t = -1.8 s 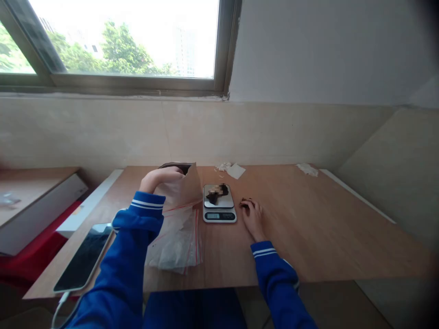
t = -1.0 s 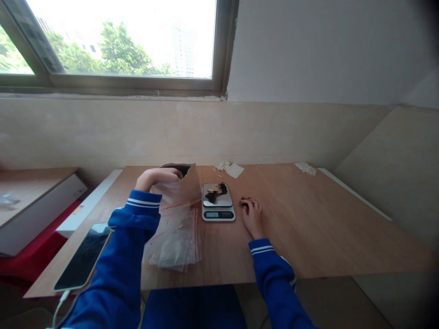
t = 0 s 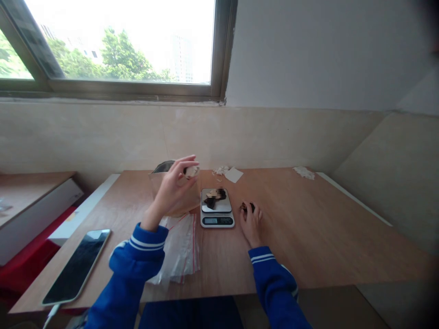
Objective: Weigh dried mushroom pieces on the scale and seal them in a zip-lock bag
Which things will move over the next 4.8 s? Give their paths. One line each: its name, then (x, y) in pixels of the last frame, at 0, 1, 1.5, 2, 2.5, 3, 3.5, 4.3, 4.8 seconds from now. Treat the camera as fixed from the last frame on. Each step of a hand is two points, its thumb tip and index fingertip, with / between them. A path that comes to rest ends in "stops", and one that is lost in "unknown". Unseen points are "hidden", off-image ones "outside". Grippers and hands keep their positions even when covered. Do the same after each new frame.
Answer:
clear zip-lock bag with red seal: hidden hidden hidden hidden hidden hidden (170, 272) (194, 226) (205, 203)
pale dried mushroom piece: (191, 171) (229, 202) (221, 200) stops
left hand: (196, 177)/(197, 166) (209, 209)/(213, 196) (192, 206)/(197, 197) (164, 220)/(166, 218) (163, 235)/(156, 228) (158, 243)/(157, 237) (146, 228)/(144, 231) (210, 234)/(209, 239) (194, 206)/(195, 218)
right hand: (244, 211)/(243, 202) (226, 204)/(233, 197) (228, 207)/(232, 196) (241, 208)/(242, 203) (242, 208)/(242, 205) (204, 251)/(199, 243) (166, 264)/(164, 245) (211, 229)/(210, 227) (232, 203)/(224, 200)

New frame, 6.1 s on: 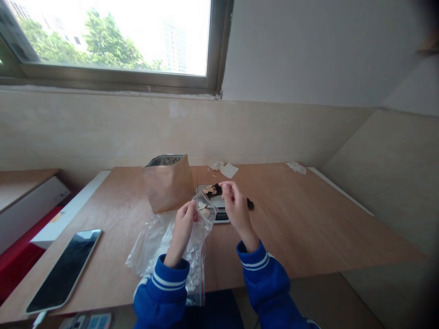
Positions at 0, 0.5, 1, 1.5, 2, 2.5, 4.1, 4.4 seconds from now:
clear zip-lock bag with red seal: (203, 213) (202, 218) (199, 219) (198, 219) (203, 227) (209, 233) hidden (206, 222)
left hand: (197, 199)/(195, 215) (196, 206)/(200, 211) (192, 208)/(196, 214) (191, 208)/(189, 221) (197, 207)/(196, 223) (203, 211)/(203, 225) unknown
right hand: (223, 187)/(218, 186) (204, 200)/(204, 189) (207, 197)/(204, 193) (210, 189)/(206, 185) (210, 194)/(209, 192) (204, 203)/(206, 197) (218, 189)/(216, 182) (224, 181)/(219, 180)

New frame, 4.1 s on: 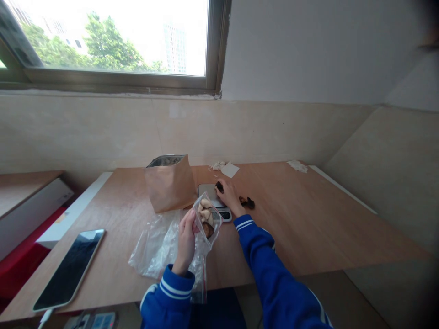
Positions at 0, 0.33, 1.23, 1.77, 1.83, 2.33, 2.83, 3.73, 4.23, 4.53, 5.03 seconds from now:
clear zip-lock bag with red seal: hidden (207, 221) (209, 210) (211, 223) (212, 224) (212, 221) (211, 221) (214, 228) (208, 227) (211, 230) (207, 225)
bunch of brown and cream dried mushroom pieces: hidden (205, 216) (207, 210) (209, 225) (211, 225) (211, 224) (209, 225) (214, 232) (209, 230) (211, 234) (207, 230)
right hand: (219, 188)/(217, 181) (224, 180)/(220, 179) (213, 220)/(212, 205) (228, 213)/(213, 208) (227, 213)/(212, 207) (230, 211)/(219, 204) (232, 210)/(223, 209) (226, 222)/(229, 236) (229, 220)/(227, 236) (225, 223)/(214, 228) (221, 224)/(218, 216)

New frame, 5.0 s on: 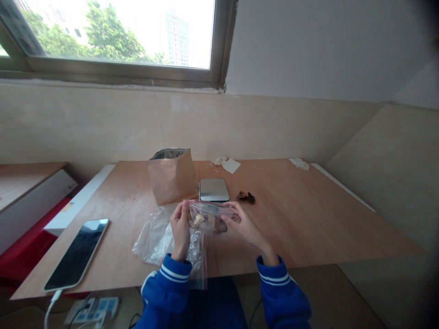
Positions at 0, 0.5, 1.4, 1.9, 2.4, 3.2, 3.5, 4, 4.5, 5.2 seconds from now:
left hand: (187, 203)/(194, 204) (193, 204)/(198, 207) (196, 208)/(197, 209) (196, 208)/(196, 210) (196, 208)/(196, 211) (199, 210)/(199, 210) (200, 210)/(200, 210) (203, 212)/(204, 211) stops
right hand: (222, 216)/(220, 209) (233, 206)/(227, 205) (237, 210)/(233, 209) (236, 210)/(233, 210) (237, 210)/(234, 209) (233, 210)/(231, 210) (233, 211)/(232, 210) (229, 212)/(227, 210) (229, 212)/(228, 211) (226, 214)/(224, 213)

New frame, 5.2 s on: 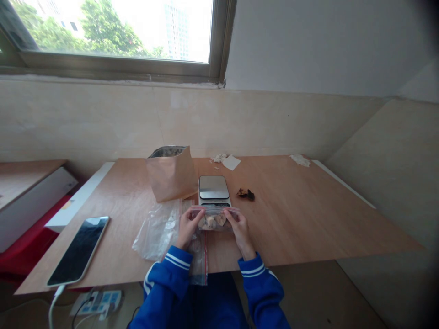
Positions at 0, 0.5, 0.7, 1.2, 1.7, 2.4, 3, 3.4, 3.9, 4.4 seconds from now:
right hand: (225, 211)/(224, 210) (225, 211)/(224, 210) (225, 212)/(223, 211) (220, 214)/(218, 215) (221, 214)/(219, 213) (219, 216)/(218, 216) (224, 213)/(222, 210) (211, 212)/(210, 217) (210, 212)/(210, 216) (210, 210)/(208, 213)

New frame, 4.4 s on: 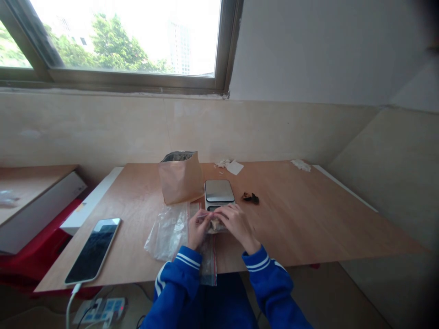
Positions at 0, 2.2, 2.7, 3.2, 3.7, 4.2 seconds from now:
clear zip-lock bag with red seal: (217, 222) (252, 184) stops
bunch of brown and cream dried mushroom pieces: (217, 224) (252, 185) stops
pair of dark brown dried mushroom pieces: (250, 197) (250, 197) (249, 199) (219, 185) stops
left hand: (212, 215)/(211, 217) (199, 207)/(210, 214) (200, 206)/(210, 215) (201, 206)/(211, 216) (203, 208)/(212, 217) (206, 192)/(211, 196)
right hand: (217, 213)/(216, 215) (261, 175)/(262, 175) (245, 199)/(244, 197) (216, 186)/(212, 178) (223, 188)/(220, 181) (247, 195)/(242, 193)

